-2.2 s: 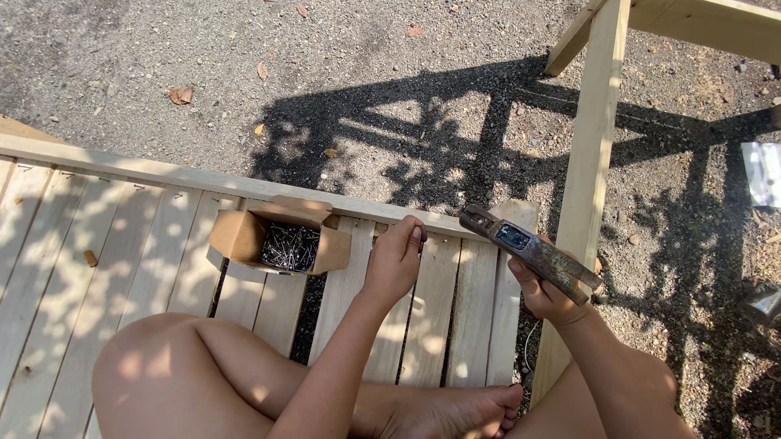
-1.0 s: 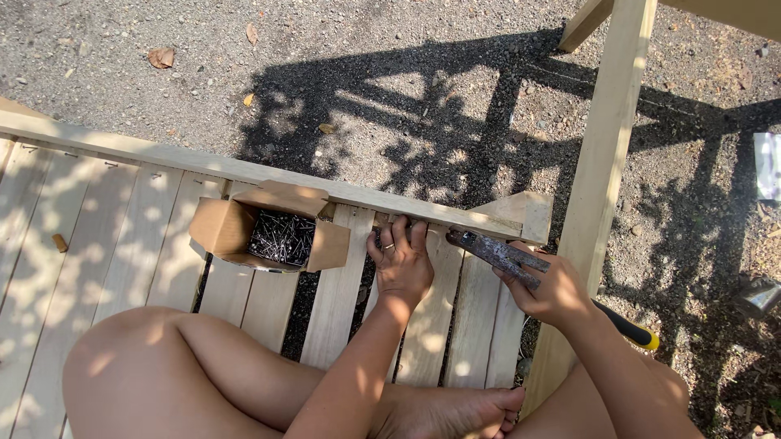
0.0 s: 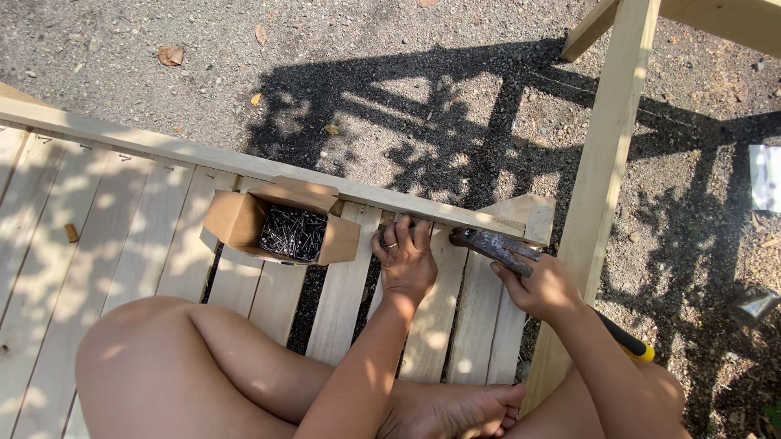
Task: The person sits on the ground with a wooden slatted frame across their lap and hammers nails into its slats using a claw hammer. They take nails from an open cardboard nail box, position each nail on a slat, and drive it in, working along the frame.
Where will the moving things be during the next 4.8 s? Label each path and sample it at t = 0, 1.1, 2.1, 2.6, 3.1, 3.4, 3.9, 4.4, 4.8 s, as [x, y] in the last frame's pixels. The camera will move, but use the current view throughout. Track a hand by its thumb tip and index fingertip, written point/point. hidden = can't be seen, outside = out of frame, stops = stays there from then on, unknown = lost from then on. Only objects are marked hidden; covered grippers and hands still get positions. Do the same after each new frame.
claw hammer with yellow and black handle: [537, 278] [434, 337] [486, 362] [518, 381] [512, 362] [572, 374] [665, 288] [620, 311] [605, 316]
small steel nail: hidden hidden [373, 229] [469, 260] [497, 262] [495, 256] stops
left hand: [422, 245]/[422, 224] [305, 225]/[302, 219] [368, 227]/[355, 226] [461, 252]/[468, 244] [489, 260]/[485, 251] [485, 255]/[482, 250] stops
right hand: [498, 269]/[503, 263] [405, 277]/[416, 286] [496, 304]/[492, 302] [530, 329]/[528, 329] [515, 318]/[518, 317] [590, 321]/[581, 310] [595, 262]/[607, 258] [559, 282]/[563, 276] [550, 299]/[554, 277]

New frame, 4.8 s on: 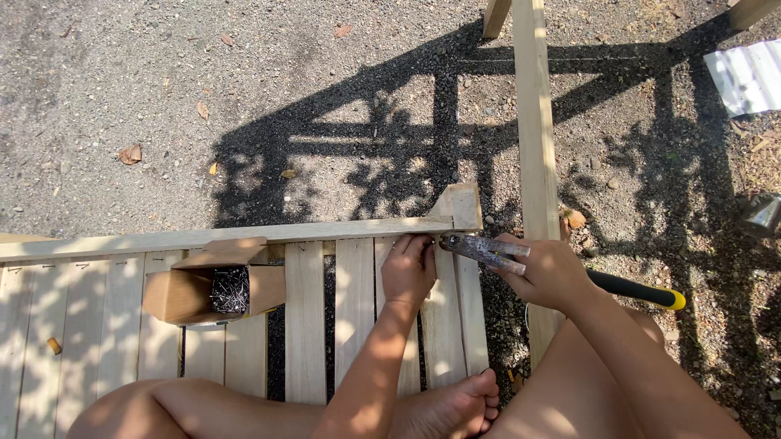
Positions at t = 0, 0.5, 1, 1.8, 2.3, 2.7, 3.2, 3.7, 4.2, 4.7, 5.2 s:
claw hammer with yellow and black handle: [552, 268] [542, 274] [535, 269] [531, 259] [524, 254] [540, 250] [368, 269] [231, 301] [291, 323] [288, 320] [296, 297]
open cardboard nail box: [216, 288] [216, 288] [216, 288] [216, 288] [216, 288] [216, 288] [216, 288] [216, 288] [216, 288] [216, 288] [229, 275]
small steel nail: [433, 241] [431, 244] [428, 242] [417, 241] [417, 241] [417, 241] hidden hidden hidden hidden hidden
left hand: [429, 247]/[429, 240] [429, 247]/[430, 240] [428, 247]/[430, 239] [421, 268]/[425, 260] [422, 268]/[425, 261] [422, 266]/[426, 262] [332, 218]/[376, 215] [138, 268]/[138, 253] [246, 261]/[247, 255] [256, 265]/[252, 255] [239, 256]/[240, 243]
right hand: [497, 267]/[495, 245] [493, 272]/[487, 253] [486, 266]/[485, 249] [494, 267]/[489, 251] [481, 257]/[482, 243] [487, 248]/[496, 242] [303, 237]/[314, 197] [136, 256]/[143, 238] [234, 253]/[238, 259] [235, 242]/[242, 267] [234, 246]/[256, 239]

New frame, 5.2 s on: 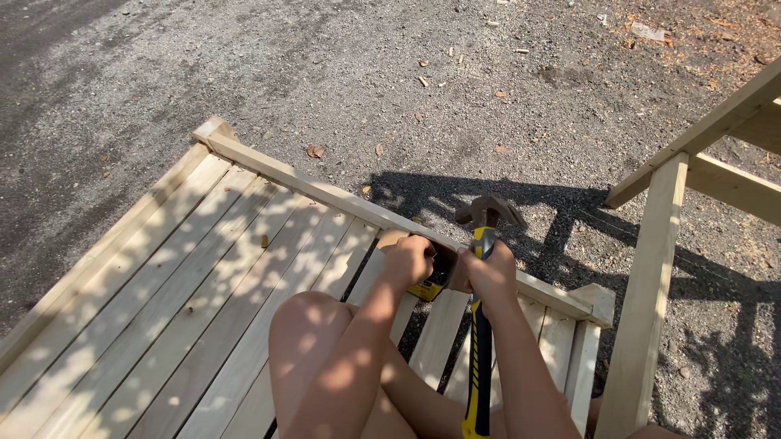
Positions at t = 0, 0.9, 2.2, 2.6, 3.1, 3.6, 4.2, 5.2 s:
claw hammer with yellow and black handle: [481, 305] [383, 225] [213, 344] [232, 342] [219, 324] [225, 286] [222, 288] [219, 288]
open cardboard nail box: [430, 268] [335, 190] [75, 415] [36, 436] stops
small steel nail: hidden hidden hidden hidden [123, 335] [116, 255] [132, 262] [139, 259]
left hand: [429, 260]/[432, 253] [287, 164]/[281, 149] outside [162, 354]/[159, 345] [126, 331]/[125, 329] [117, 255]/[115, 258] [130, 263]/[132, 266] [140, 259]/[137, 262]
right hand: [462, 251]/[472, 255] [360, 187]/[369, 182] [185, 320]/[193, 316] [205, 320]/[210, 318] [197, 285]/[204, 294] [198, 261]/[215, 272] [195, 261]/[211, 274] [193, 260]/[208, 273]

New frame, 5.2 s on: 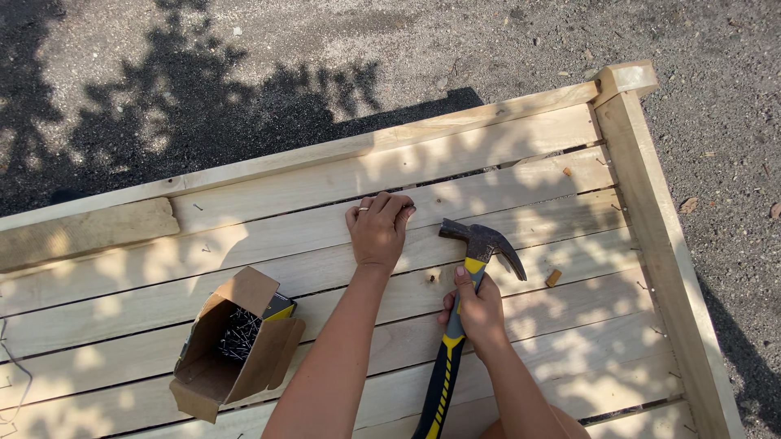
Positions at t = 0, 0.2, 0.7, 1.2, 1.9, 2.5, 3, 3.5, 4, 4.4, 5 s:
claw hammer with yellow and black handle: [456, 321] [457, 321] [457, 321] [464, 289] [478, 236] [491, 224] [490, 231] [529, 294] outside outside outside
left hand: [412, 208]/[407, 208] [415, 211]/[409, 208] [416, 211]/[411, 209] [416, 211]/[414, 210] [413, 207]/[412, 207] [400, 209]/[395, 197] [390, 212]/[391, 196] [394, 202]/[391, 191] [235, 330]/[247, 316] [254, 305]/[260, 295] [255, 302]/[258, 290]
right hand: [458, 265]/[455, 283] [459, 265]/[455, 284] [460, 265]/[456, 284] [461, 229]/[464, 241] [453, 227]/[474, 225] [468, 219]/[485, 218] [460, 225]/[476, 233] [488, 248]/[503, 245] [392, 387]/[399, 352] outside/[350, 438] outside/[383, 433]

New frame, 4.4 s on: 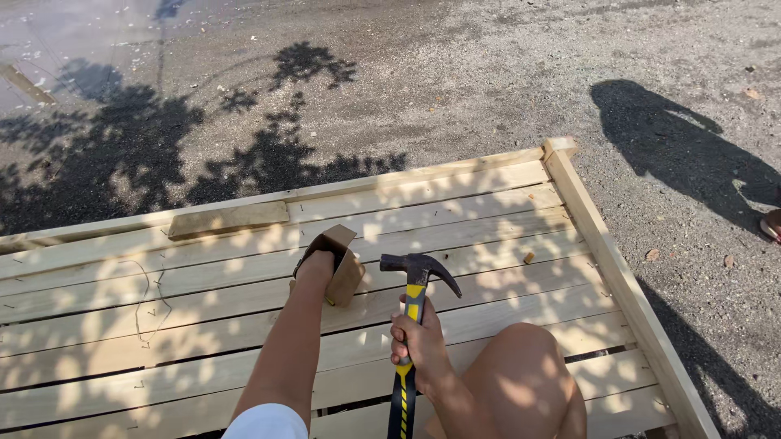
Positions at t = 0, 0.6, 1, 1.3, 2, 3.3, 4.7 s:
claw hammer with yellow and black handle: [408, 344] [424, 342] [429, 323] [409, 313] [469, 310] [492, 255] [484, 241]
small steel nail: hidden hidden hidden [379, 283] [424, 240] [443, 235] [444, 233]
left hand: [333, 261]/[335, 260] [335, 256]/[335, 255] [324, 263]/[324, 256] [374, 285]/[374, 287] [424, 241]/[424, 235] [443, 236]/[440, 237] [426, 241]/[423, 229]
right hand: [396, 318]/[401, 299] [416, 314]/[420, 296] [421, 297]/[425, 280] [393, 280]/[409, 267] [470, 277]/[476, 273] [476, 251]/[490, 256] [466, 237]/[476, 240]

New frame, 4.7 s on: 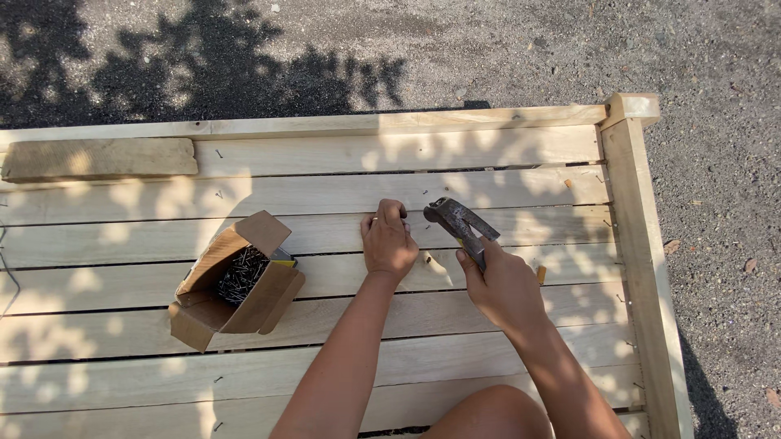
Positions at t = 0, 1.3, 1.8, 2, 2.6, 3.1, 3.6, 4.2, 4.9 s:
claw hammer with yellow and black handle: [484, 262] [511, 269] [499, 287] [516, 286] [541, 322] [536, 321] [538, 324] [535, 297] [534, 288]
left hand: [404, 226]/[401, 211] [437, 227]/[412, 214] [413, 239]/[403, 212] [412, 239]/[404, 213] [427, 290]/[420, 258] [422, 331]/[408, 292] [423, 332]/[411, 292] [426, 328]/[416, 288] [425, 333]/[417, 290]
right hand: [459, 253]/[473, 254] [485, 259]/[493, 261] [460, 258]/[476, 257] [476, 257]/[493, 267] [495, 299]/[509, 277] [535, 354]/[552, 323] [504, 332]/[529, 306] [473, 267]/[491, 247] [473, 263]/[494, 242]

